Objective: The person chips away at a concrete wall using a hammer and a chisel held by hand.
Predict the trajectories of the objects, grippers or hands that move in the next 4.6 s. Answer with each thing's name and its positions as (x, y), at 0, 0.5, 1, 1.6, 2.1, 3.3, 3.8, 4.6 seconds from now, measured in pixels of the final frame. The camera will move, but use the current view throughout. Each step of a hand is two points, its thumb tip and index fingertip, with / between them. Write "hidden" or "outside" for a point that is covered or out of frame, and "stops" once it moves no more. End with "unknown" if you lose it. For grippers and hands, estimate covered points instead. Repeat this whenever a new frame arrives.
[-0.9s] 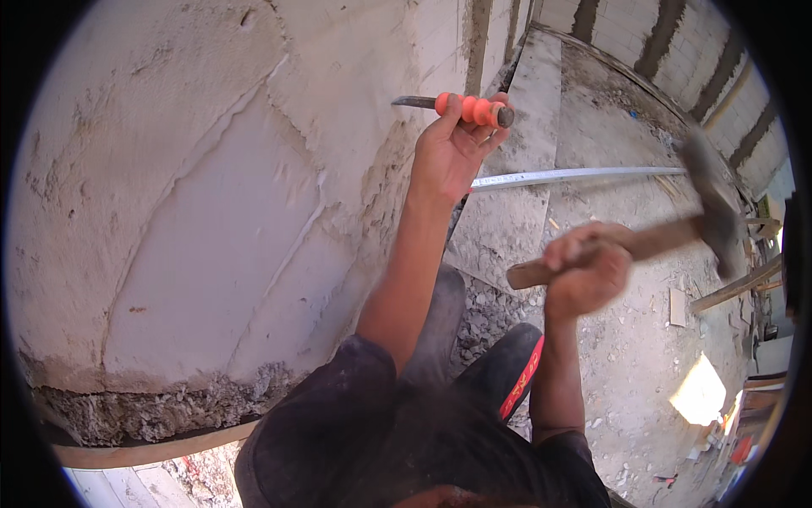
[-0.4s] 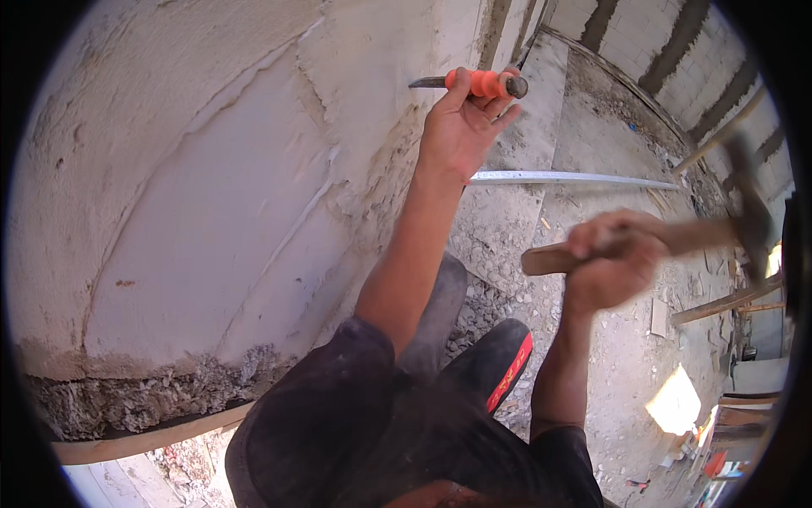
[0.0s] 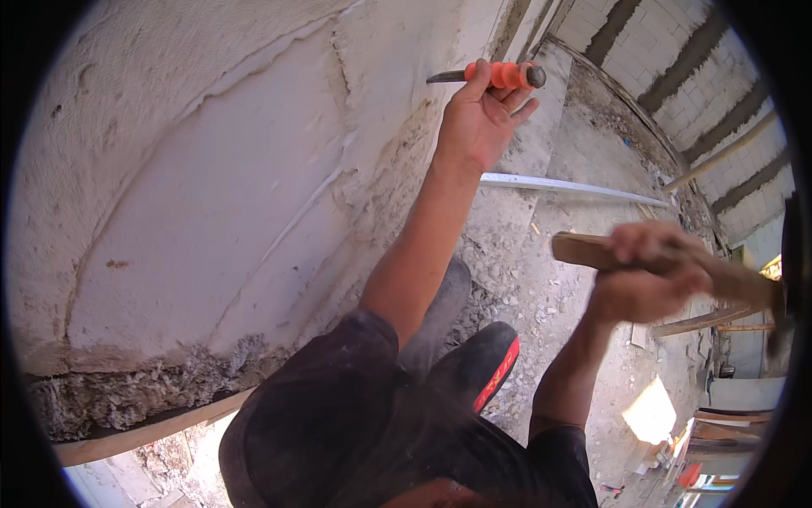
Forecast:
steel chisel with orange grip: (492, 75) (485, 78) (473, 76) (468, 73) (467, 79) (467, 75) (468, 62) (446, 68)
ball-peen hammer with wooden handle: (710, 276) (653, 200) (572, 152) (684, 202) (714, 265) (710, 251) (577, 126) (532, 100)
left hand: (475, 63)/(508, 65) (468, 65)/(506, 69) (455, 63)/(494, 66) (452, 60)/(488, 62) (457, 69)/(482, 79) (450, 67)/(482, 69) (450, 56)/(481, 54) (436, 64)/(457, 53)
right hand: (669, 230)/(636, 216) (634, 220)/(613, 208) (578, 195)/(565, 204) (659, 217)/(636, 209) (685, 241)/(640, 213) (669, 213)/(633, 204) (583, 153)/(572, 173) (545, 117)/(548, 142)

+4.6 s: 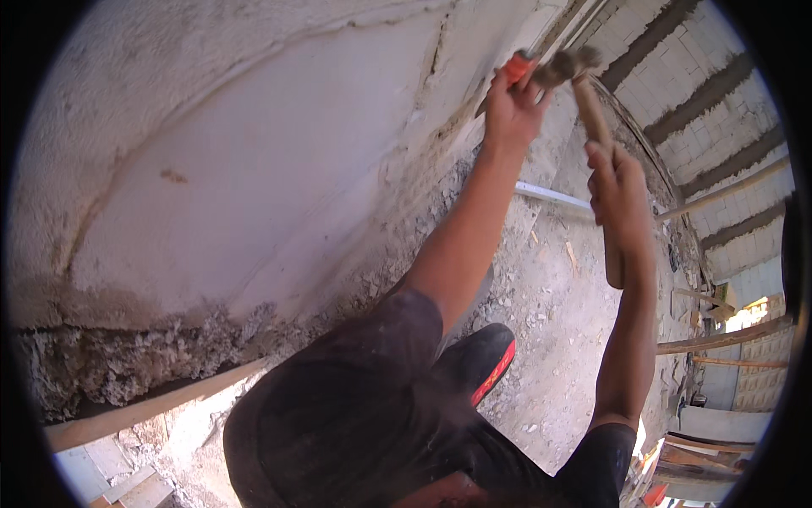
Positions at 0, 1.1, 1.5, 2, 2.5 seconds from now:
steel chisel with orange grip: (509, 76) (535, 146) (526, 136) (528, 123) (519, 111)
ball-peen hammer with wooden handle: (594, 127) (669, 325) (660, 313) (661, 362) (576, 216)
left hand: (500, 70)/(522, 65) (532, 134)/(540, 144) (516, 123)/(534, 133) (511, 107)/(544, 124) (503, 101)/(538, 113)
right hand: (603, 144)/(599, 165) (644, 320)/(618, 300) (630, 317)/(608, 296) (624, 314)/(609, 287) (567, 252)/(557, 259)

